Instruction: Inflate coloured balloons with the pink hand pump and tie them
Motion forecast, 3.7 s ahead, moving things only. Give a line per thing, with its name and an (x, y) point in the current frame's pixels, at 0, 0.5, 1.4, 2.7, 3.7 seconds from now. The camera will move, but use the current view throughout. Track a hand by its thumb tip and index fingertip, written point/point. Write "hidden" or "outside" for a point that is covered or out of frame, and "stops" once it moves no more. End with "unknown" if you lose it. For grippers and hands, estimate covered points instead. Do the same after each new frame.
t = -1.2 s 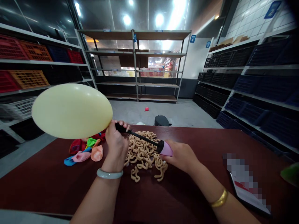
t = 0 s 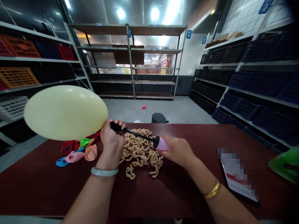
pale yellow inflated balloon: (66, 113) (105, 115) (69, 116) (65, 117) (112, 116)
left hand: (114, 118)/(112, 122) (140, 126)/(141, 130) (117, 119)/(116, 123) (116, 119)/(115, 123) (143, 129)/(144, 131)
right hand: (159, 151)/(162, 141) (159, 150)/(163, 141) (161, 151)/(164, 141) (160, 152)/(162, 144) (158, 151)/(153, 137)

